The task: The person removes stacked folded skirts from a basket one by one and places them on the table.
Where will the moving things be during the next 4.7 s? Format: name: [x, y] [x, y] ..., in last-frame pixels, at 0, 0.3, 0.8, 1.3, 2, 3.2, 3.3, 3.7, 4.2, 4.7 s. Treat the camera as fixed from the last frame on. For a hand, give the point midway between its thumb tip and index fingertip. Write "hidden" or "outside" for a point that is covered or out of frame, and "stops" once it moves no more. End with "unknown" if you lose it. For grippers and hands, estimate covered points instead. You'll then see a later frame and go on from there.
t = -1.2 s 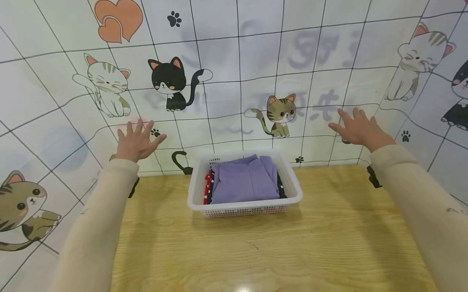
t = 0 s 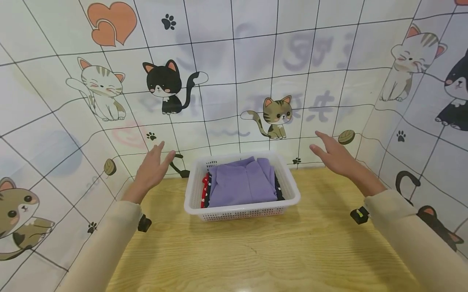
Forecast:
left hand: [171, 147] [183, 154] [204, 159] [213, 164] [221, 177] [231, 181] [230, 182] [228, 181] [227, 177] [226, 173]
right hand: [317, 137] [306, 146] [285, 154] [272, 165] [269, 169] [257, 179] [257, 179] [258, 176] [258, 174] [258, 169]

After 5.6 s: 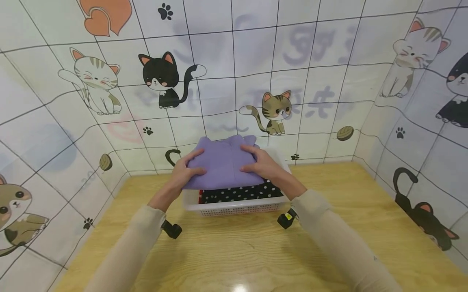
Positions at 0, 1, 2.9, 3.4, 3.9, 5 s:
folded purple skirt: [223, 164] [175, 171] [146, 201] stops
left hand: [206, 160] [159, 165] [135, 196] [138, 203] [138, 204] [164, 165]
right hand: [243, 157] [199, 165] unknown

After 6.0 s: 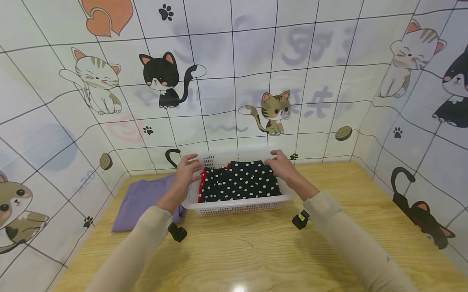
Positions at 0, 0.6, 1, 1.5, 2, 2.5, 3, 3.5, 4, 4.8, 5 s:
black polka-dot skirt: [241, 182] [240, 182] [240, 181] [240, 181] [241, 179] [241, 177] [241, 176] [241, 176] [239, 177] [237, 173] [237, 171]
left hand: [202, 159] [216, 167] [216, 171] [221, 176] [221, 175] [219, 172] [217, 172] [217, 174] [222, 175] [220, 170] [219, 168]
right hand: [271, 156] [266, 168] [263, 173] [261, 173] [263, 166] [264, 163] [265, 163] [265, 164] [261, 166] stops

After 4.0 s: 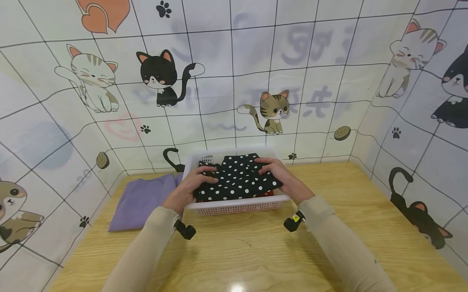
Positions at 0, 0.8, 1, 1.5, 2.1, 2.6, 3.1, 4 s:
black polka-dot skirt: [238, 177] [236, 173] [236, 170] [237, 166] [247, 161] [259, 157] [272, 154] [303, 159]
left hand: [220, 175] [218, 170] [217, 167] [218, 164] [226, 159] [238, 155] [248, 154] [279, 158]
right hand: [260, 166] [258, 166] [259, 163] [261, 158] [271, 152] [283, 147] [295, 144] [326, 149]

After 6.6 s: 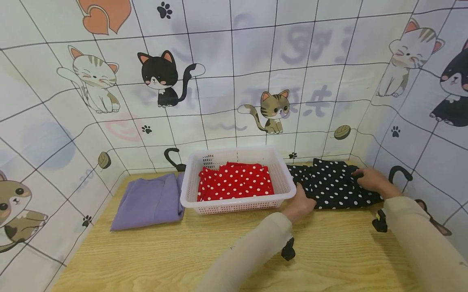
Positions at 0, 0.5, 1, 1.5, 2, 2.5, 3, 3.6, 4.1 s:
left hand: [308, 192] [314, 193] [329, 183] [308, 150] [243, 146] [216, 161] [221, 172] stops

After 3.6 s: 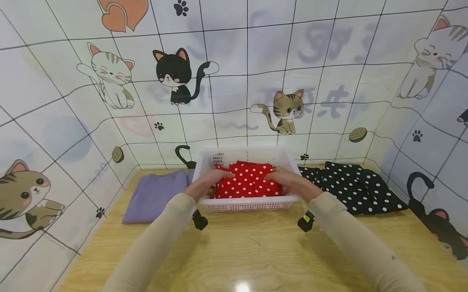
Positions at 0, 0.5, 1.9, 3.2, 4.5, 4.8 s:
red polka-dot skirt: [247, 180] [245, 181] [245, 180] [246, 170] [249, 160] [248, 164]
left hand: [232, 176] [232, 174] [232, 182] [229, 167] [222, 154] [221, 156]
right hand: [270, 177] [268, 180] [264, 178] [270, 161] [279, 153] [279, 157]

